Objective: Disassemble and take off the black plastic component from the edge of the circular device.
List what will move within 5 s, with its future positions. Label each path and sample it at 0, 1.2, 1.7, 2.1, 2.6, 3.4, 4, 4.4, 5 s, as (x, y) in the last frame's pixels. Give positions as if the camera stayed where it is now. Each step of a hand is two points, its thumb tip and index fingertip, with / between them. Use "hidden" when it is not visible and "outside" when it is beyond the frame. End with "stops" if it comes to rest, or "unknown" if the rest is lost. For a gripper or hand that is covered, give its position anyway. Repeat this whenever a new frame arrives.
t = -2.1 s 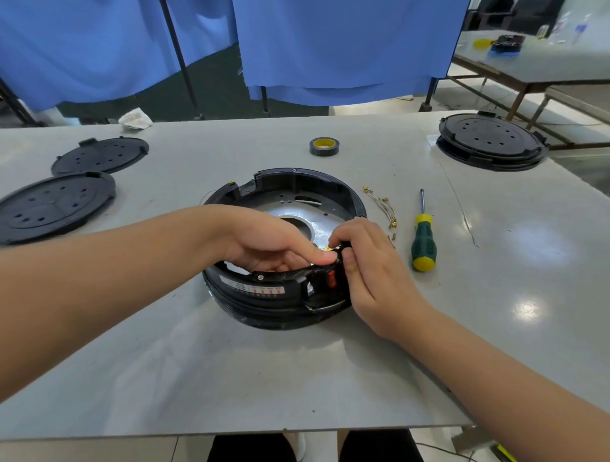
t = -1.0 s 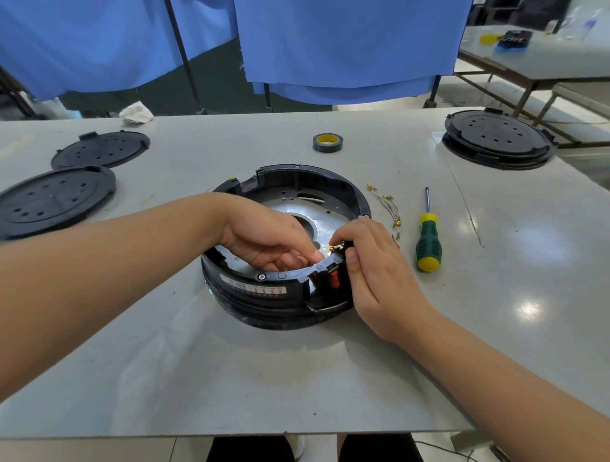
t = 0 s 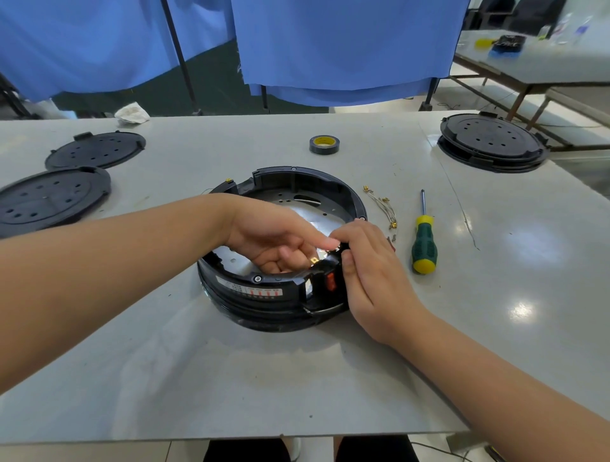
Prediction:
left hand: (333, 252)/(306, 257) (320, 262)/(290, 247) (319, 265)/(297, 257) (315, 261)/(293, 250) (320, 261)/(293, 247) (335, 268)/(303, 245) (341, 255)/(332, 285) (343, 260)/(326, 284) (343, 262)/(319, 291)
right hand: (346, 246)/(330, 243) (346, 247)/(329, 242) (346, 247)/(329, 244) (345, 246)/(328, 243) (345, 246)/(328, 241) (345, 248)/(331, 243) (346, 253)/(332, 247) (348, 252)/(333, 248) (324, 281)/(343, 274)

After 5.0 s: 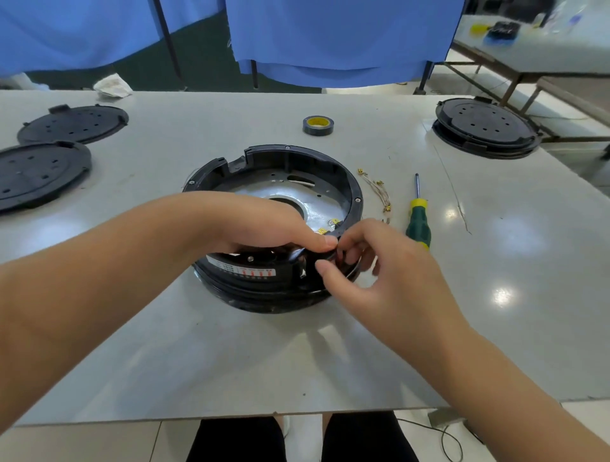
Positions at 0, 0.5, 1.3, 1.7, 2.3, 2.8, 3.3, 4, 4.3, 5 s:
small black and red switch: (327, 257) (333, 263) (376, 229) (376, 229) hidden hidden hidden hidden hidden hidden
left hand: (339, 243)/(314, 272) (340, 237)/(297, 264) (356, 250)/(345, 221) (349, 220)/(320, 239) (329, 235)/(297, 234) (342, 237)/(309, 243) (337, 235)/(295, 226) (325, 233)/(282, 228) (327, 235)/(289, 225) (323, 237)/(291, 223)
right hand: (320, 262)/(339, 255) (324, 268)/(341, 271) (365, 194)/(370, 192) (375, 198)/(371, 194) (324, 250)/(342, 226) (313, 263)/(348, 223) stops

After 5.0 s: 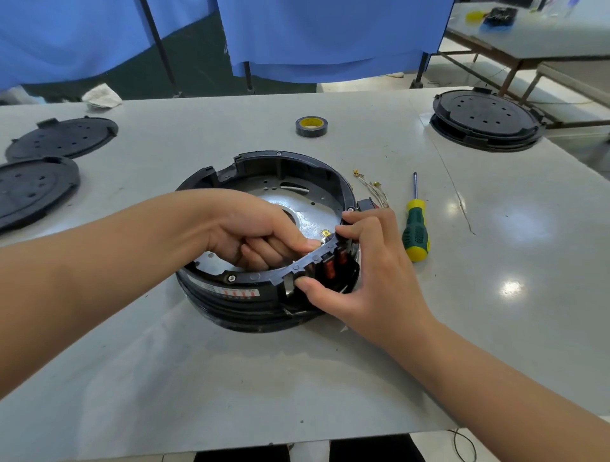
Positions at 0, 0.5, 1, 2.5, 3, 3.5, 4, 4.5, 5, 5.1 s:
left hand: (316, 249)/(281, 236) (314, 249)/(280, 239) (315, 251)/(285, 245) (318, 254)/(281, 243) (328, 246)/(318, 272) (338, 252)/(291, 245) (321, 245)/(278, 251) (318, 244)/(285, 227) (320, 255)/(306, 254) (320, 254)/(292, 243)

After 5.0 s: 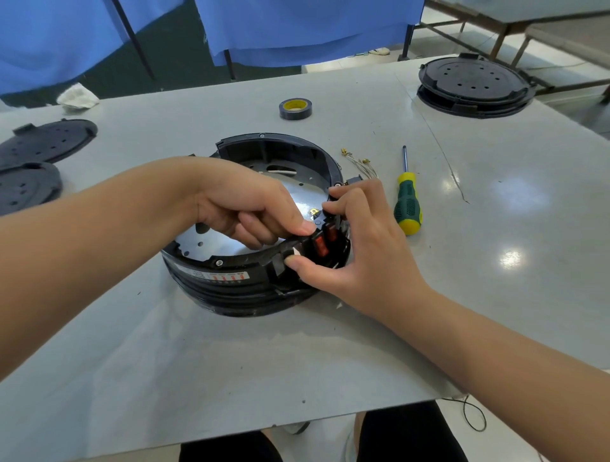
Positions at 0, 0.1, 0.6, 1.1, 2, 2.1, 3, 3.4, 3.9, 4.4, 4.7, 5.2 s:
small black and red switch: (320, 245) (321, 245) (323, 241) (319, 242) (320, 232) (321, 234) (359, 205) (362, 213) (362, 213) hidden hidden hidden
left hand: (309, 236)/(295, 236) (309, 234)/(279, 226) (320, 223)/(291, 243) (312, 217)/(292, 242) (318, 217)/(304, 239) (319, 219)/(312, 239) (332, 222)/(310, 249) (322, 243)/(315, 241) (315, 211)/(303, 222) (319, 212)/(314, 232) (312, 214)/(296, 213) (311, 216)/(291, 209)
right hand: (290, 255)/(328, 208) (290, 255)/(328, 207) (303, 248)/(333, 206) (316, 248)/(338, 249) (311, 237)/(335, 241) (314, 239)/(336, 242) (356, 209)/(354, 196) (356, 177)/(347, 179) (329, 221)/(328, 193) (315, 234)/(329, 206) stops

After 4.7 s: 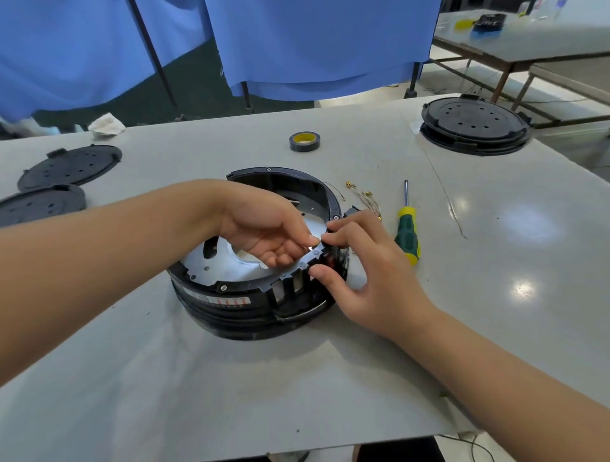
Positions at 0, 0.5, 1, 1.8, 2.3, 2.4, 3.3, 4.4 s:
small black and red switch: (330, 258) (328, 259) (330, 256) (330, 256) (331, 255) (330, 254) (346, 259) (370, 219)
left hand: (314, 245)/(299, 243) (313, 246)/(294, 240) (335, 199)/(327, 256) (321, 206)/(314, 230) (309, 215)/(311, 244) (314, 212)/(318, 243) (316, 211)/(309, 246) (349, 236)/(313, 245)
right hand: (314, 263)/(328, 241) (317, 262)/(327, 241) (316, 259)/(330, 235) (314, 259)/(332, 236) (317, 260)/(333, 236) (315, 261)/(333, 235) (338, 263)/(360, 262) (352, 221)/(348, 202)

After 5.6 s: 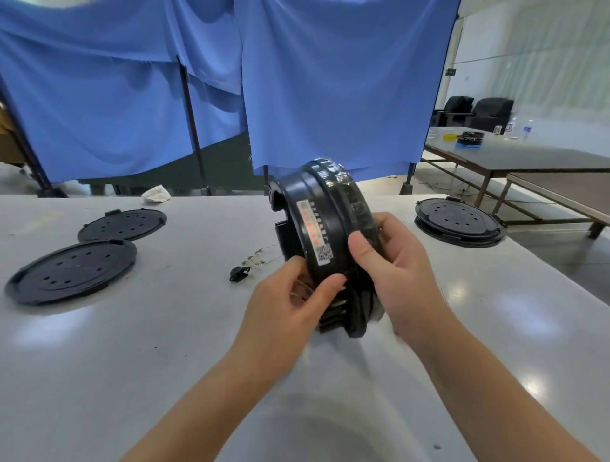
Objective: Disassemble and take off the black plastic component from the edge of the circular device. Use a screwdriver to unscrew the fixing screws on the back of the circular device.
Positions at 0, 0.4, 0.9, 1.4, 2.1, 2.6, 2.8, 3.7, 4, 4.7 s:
round black device with metal plate: (326, 248) (300, 255) (300, 262) (301, 280) (295, 299) (307, 291) (304, 290) (310, 299) stops
green and yellow screwdriver: (402, 301) (402, 301) (402, 301) (402, 301) (410, 280) (442, 243) (449, 228) (376, 241) (364, 248) (357, 253)
left hand: (344, 273)/(330, 277) (274, 261)/(289, 273) (275, 297)/(280, 319) (247, 293)/(260, 309) (235, 306)/(249, 328) (258, 308)/(272, 331) (259, 316)/(276, 337) (279, 317)/(287, 347) (285, 315)/(269, 363) (315, 357)/(302, 312)
right hand: (349, 234)/(347, 232) (312, 280)/(306, 271) (295, 335)/(278, 319) (382, 250)/(371, 252) (414, 286)/(424, 281) (458, 233)/(472, 231) (485, 215)/(498, 218) (414, 219)/(409, 219) (400, 226)/(396, 230) (379, 204)/(373, 206)

